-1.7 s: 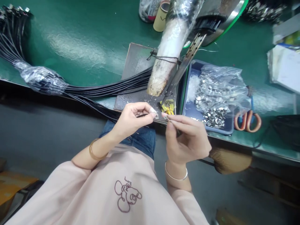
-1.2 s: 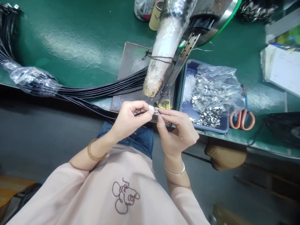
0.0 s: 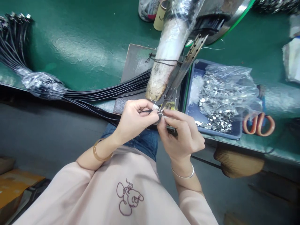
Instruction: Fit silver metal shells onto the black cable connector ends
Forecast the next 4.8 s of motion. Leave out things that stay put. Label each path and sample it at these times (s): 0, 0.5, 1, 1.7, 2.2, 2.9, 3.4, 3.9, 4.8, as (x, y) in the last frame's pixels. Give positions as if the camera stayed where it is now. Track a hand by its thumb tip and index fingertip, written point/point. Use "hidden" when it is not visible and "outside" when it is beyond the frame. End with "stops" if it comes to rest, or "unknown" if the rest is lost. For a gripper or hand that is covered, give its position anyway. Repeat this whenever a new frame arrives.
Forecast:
black cable: (145, 111) (146, 111) (145, 111) (145, 112) (143, 122) (143, 115) (143, 115) (151, 131) (145, 121)
small connector plug: (160, 112) (162, 111) (160, 110) (161, 112) (161, 119) (160, 110) (159, 112) (167, 135) hidden
left hand: (158, 113)/(157, 116) (160, 112)/(159, 115) (159, 113)/(157, 116) (160, 116)/(158, 119) (162, 121)/(156, 127) (159, 112)/(157, 116) (160, 112)/(157, 117) (160, 134)/(164, 136) (154, 120)/(150, 126)

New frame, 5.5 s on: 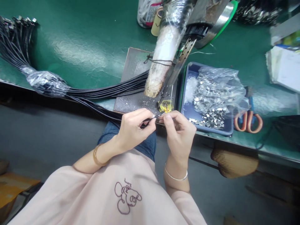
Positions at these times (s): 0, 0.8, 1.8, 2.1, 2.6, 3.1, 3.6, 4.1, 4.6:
black cable: (146, 121) (143, 120) (142, 110) (142, 110) (142, 113) (137, 129) (129, 94) hidden hidden
black cable: hidden hidden hidden hidden hidden hidden hidden (133, 159) (138, 118)
silver metal shell: (162, 114) (157, 115) (158, 108) (159, 107) (157, 112) (151, 128) hidden hidden hidden
small connector plug: hidden hidden hidden hidden hidden hidden hidden (212, 115) (159, 114)
thin solder wire: (171, 97) (174, 104) hidden hidden (171, 100) (207, 88) (202, 68) (203, 73) (166, 102)
left hand: (152, 118)/(150, 127) (151, 119)/(151, 124) (155, 109)/(155, 112) (155, 108)/(156, 111) (156, 114)/(153, 118) (151, 132)/(150, 132) (135, 93)/(138, 97) (143, 175)/(142, 173) (160, 117)/(153, 118)
right hand: (164, 114)/(159, 121) (176, 114)/(177, 114) (159, 112)/(160, 114) (159, 110)/(160, 112) (158, 116)/(160, 121) (223, 119)/(234, 122) (193, 111)/(206, 120) (211, 110)/(215, 116) (161, 117)/(159, 119)

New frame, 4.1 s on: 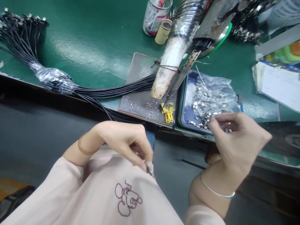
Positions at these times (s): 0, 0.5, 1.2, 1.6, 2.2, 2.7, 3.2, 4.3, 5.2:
black cable: (141, 156) (144, 118) (148, 123) (145, 118) (147, 112) (148, 110) stops
small connector plug: (210, 118) (163, 115) (163, 120) (160, 116) (162, 111) (162, 109) (163, 111) (164, 112) (164, 109)
thin solder wire: (202, 80) (170, 104) (172, 103) (175, 105) hidden hidden hidden (178, 109) hidden
left hand: (151, 171)/(150, 169) (164, 117)/(157, 119) (163, 122)/(159, 129) (162, 118)/(157, 121) (169, 112)/(159, 116) (167, 110)/(160, 113) (170, 109)/(161, 113) (163, 114)/(159, 115) (164, 111)/(161, 113)
right hand: (209, 114)/(213, 120) (164, 118)/(163, 119) (163, 121)/(163, 124) (170, 122)/(169, 120) (162, 116)/(163, 118) (164, 113)/(165, 115) (164, 113)/(165, 116) (179, 118)/(182, 115) (165, 114)/(167, 117)

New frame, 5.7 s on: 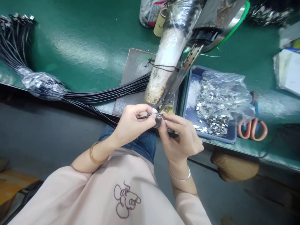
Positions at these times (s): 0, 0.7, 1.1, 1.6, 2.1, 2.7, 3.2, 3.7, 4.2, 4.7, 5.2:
black cable: (143, 117) (145, 117) (143, 117) (151, 136) (142, 127) (144, 124) (146, 126) (143, 128) (141, 121) (142, 116) (142, 118)
small connector plug: (160, 116) (160, 115) (158, 116) (166, 137) (159, 134) hidden hidden hidden hidden hidden hidden
silver metal shell: hidden hidden hidden hidden (201, 115) (162, 120) (164, 120) (160, 126) (159, 119) (159, 114) (158, 116)
thin solder wire: hidden hidden hidden hidden (195, 90) (174, 102) (173, 103) (174, 108) (176, 113) (188, 113) (200, 113)
left hand: (159, 117)/(156, 121) (158, 117)/(158, 121) (158, 117)/(155, 121) (158, 139)/(165, 140) (165, 133)/(158, 137) (154, 124)/(152, 130) (153, 124)/(151, 132) (155, 127)/(151, 135) (158, 122)/(157, 123) (159, 116)/(154, 119) (158, 117)/(154, 122)

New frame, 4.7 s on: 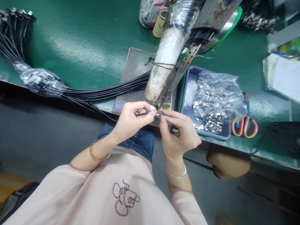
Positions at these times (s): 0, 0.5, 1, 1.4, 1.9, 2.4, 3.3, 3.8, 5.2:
black cable: (142, 114) (142, 115) (142, 135) (122, 94) (135, 104) hidden hidden hidden hidden
black cable: hidden hidden hidden hidden hidden (144, 146) (135, 120) (142, 123) (139, 118)
silver metal shell: (158, 112) (158, 114) (153, 143) hidden hidden hidden hidden hidden hidden
thin solder wire: (185, 111) (197, 111) (209, 111) (195, 82) (197, 79) (182, 94) (171, 99) (166, 101) (168, 105)
left hand: (158, 113)/(154, 117) (157, 114)/(153, 119) (155, 140)/(154, 143) (131, 89)/(135, 87) (132, 104)/(138, 104) (158, 162)/(154, 165) (159, 123)/(150, 122) (155, 123)/(152, 127) (158, 122)/(150, 124)
right hand: (161, 116)/(160, 118) (158, 118)/(159, 122) (214, 133)/(222, 133) (189, 114)/(197, 121) (200, 113)/(203, 120) (182, 120)/(186, 123) (156, 119)/(154, 121) (157, 122)/(154, 125) (166, 123)/(165, 125)

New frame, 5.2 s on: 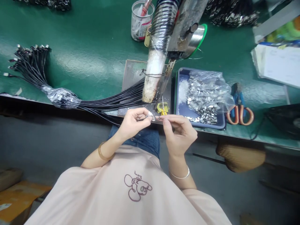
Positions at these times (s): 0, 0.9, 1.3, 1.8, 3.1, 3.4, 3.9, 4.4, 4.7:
black cable: (141, 118) (142, 113) (142, 112) (142, 112) (142, 114) (144, 114) (143, 116) (146, 123) (141, 126)
small connector plug: (156, 118) (155, 112) (155, 111) (154, 111) (155, 111) (155, 110) (156, 113) (155, 120) (154, 128)
thin solder wire: (163, 104) (165, 102) (163, 101) (163, 101) (164, 100) (161, 100) (163, 103) (173, 108) (178, 111)
left hand: (157, 119)/(151, 122) (160, 112)/(153, 115) (157, 111)/(155, 113) (156, 112)/(152, 115) (155, 113)/(151, 114) (156, 113)/(152, 115) (155, 115)/(152, 118) (152, 122)/(152, 128) (153, 130)/(151, 132)
right hand: (164, 119)/(163, 121) (157, 115)/(157, 118) (157, 114)/(157, 116) (156, 114)/(157, 119) (156, 114)/(157, 118) (156, 112)/(156, 116) (157, 116)/(156, 120) (158, 120)/(159, 124) (183, 114)/(180, 120)

